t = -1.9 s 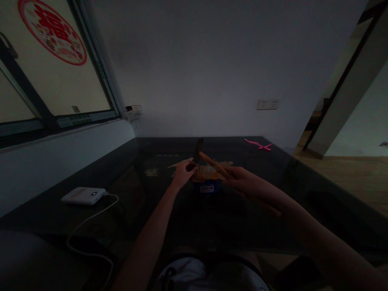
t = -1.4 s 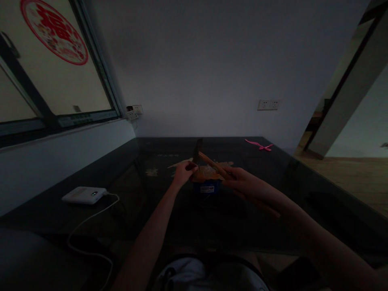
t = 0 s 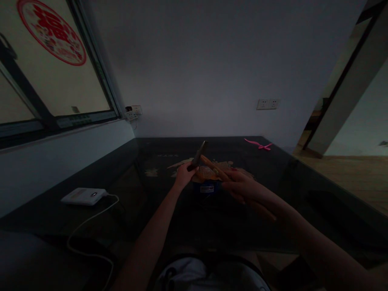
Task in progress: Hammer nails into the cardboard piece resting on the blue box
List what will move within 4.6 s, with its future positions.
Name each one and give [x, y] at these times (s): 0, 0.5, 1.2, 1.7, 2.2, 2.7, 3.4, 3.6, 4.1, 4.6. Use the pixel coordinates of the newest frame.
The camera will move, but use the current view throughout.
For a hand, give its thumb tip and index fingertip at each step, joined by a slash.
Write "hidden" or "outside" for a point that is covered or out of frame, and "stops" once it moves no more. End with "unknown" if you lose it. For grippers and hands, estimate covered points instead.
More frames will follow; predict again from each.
hammer with wooden handle: [224, 176] [226, 176] [231, 173] [228, 173] [229, 177] [230, 176] [246, 190] [251, 191] stops
right hand: [222, 184]/[216, 179] [223, 184]/[217, 180] [226, 181]/[220, 175] [226, 182]/[218, 174] [227, 185]/[219, 177] [228, 185]/[220, 175] [246, 199]/[238, 188] [251, 203]/[244, 190] [248, 201]/[240, 187] [246, 202]/[240, 189]

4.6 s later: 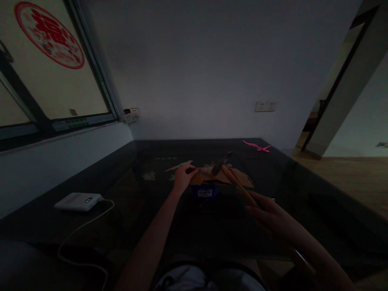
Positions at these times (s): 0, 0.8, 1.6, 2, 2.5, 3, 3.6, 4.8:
hammer with wooden handle: [247, 196] [248, 199] [249, 201] [249, 202] [248, 202] [246, 201] [237, 198] [238, 199]
right hand: [245, 207]/[238, 193] [246, 209]/[239, 196] [247, 214]/[241, 200] [248, 214]/[240, 200] [247, 214]/[239, 199] [245, 214]/[238, 199] [234, 210]/[228, 196] [235, 211]/[229, 197]

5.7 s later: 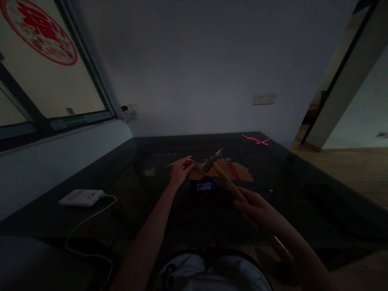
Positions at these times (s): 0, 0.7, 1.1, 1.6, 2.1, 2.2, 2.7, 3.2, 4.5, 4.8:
hammer with wooden handle: [236, 190] [236, 191] [236, 191] [236, 191] [235, 192] [235, 192] [235, 192] [239, 192] [252, 182] [249, 182]
left hand: [194, 165]/[194, 163] [195, 165]/[195, 164] [194, 165]/[195, 164] [194, 165]/[195, 164] [195, 165]/[195, 164] [194, 165]/[195, 164] [195, 165]/[195, 164] [192, 163]/[191, 157] [193, 196]/[193, 195] [194, 193]/[195, 192]
right hand: [234, 203]/[229, 189] [233, 203]/[228, 189] [234, 203]/[228, 191] [233, 203]/[228, 190] [233, 203]/[227, 191] [233, 204]/[227, 190] [233, 204]/[228, 191] [237, 202]/[230, 191] [250, 195]/[244, 185] [248, 196]/[243, 185]

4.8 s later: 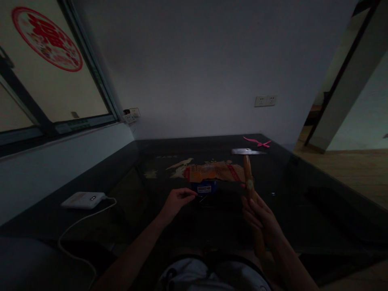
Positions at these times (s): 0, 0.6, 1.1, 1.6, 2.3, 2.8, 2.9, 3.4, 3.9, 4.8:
hammer with wooden handle: [250, 185] [249, 187] [246, 186] [237, 177] [225, 168] [224, 174] [225, 175] [226, 173] [227, 173] [228, 176]
small metal nail: [198, 195] [199, 161] [199, 165] [200, 167] stops
left hand: [195, 196]/[195, 195] [199, 161]/[200, 154] [199, 167]/[200, 161] [200, 168]/[200, 164] [200, 169]/[200, 167] stops
right hand: [249, 199]/[243, 188] [248, 199]/[242, 188] [245, 199]/[240, 187] [234, 190]/[230, 178] [222, 181]/[214, 172] [222, 183]/[214, 175] [222, 185]/[215, 175] [224, 185]/[218, 174] [225, 184]/[218, 175] [225, 186]/[220, 179]

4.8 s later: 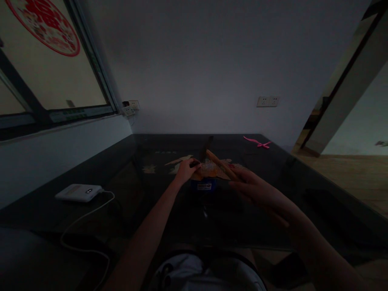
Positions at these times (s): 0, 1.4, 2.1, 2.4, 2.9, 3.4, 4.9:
hammer with wooden handle: [232, 175] [234, 173] [243, 175] [243, 176] [247, 177] [247, 176] [243, 177]
small metal nail: [204, 197] [204, 197] [204, 197] [204, 197] hidden hidden [203, 163]
left hand: [200, 166]/[200, 165] [200, 166]/[201, 165] [200, 165]/[200, 161] [201, 164]/[200, 158] [203, 202]/[206, 201] [201, 200]/[201, 201] [202, 164]/[202, 163]
right hand: [228, 184]/[223, 177] [232, 184]/[227, 172] [241, 184]/[237, 178] [242, 185]/[237, 177] [244, 184]/[243, 179] [244, 183]/[243, 179] [240, 185]/[237, 179]

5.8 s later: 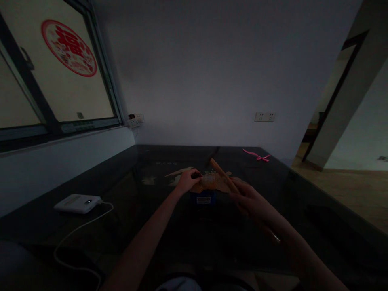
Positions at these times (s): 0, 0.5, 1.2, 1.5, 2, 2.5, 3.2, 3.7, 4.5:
small metal nail: hidden hidden hidden hidden hidden hidden hidden [206, 202] [211, 210]
left hand: [201, 178]/[201, 177] [201, 180]/[201, 178] [201, 181]/[201, 178] [201, 181]/[202, 178] [201, 181]/[202, 177] [195, 195]/[199, 193] [207, 219]/[207, 218] [207, 204]/[206, 204] [210, 215]/[211, 209]
right hand: [229, 195]/[223, 181] [228, 191]/[220, 186] [227, 192]/[220, 187] [229, 190]/[220, 184] [231, 192]/[225, 182] [237, 191]/[229, 180] [234, 192]/[229, 187] [237, 191]/[232, 186] [236, 192]/[233, 187]

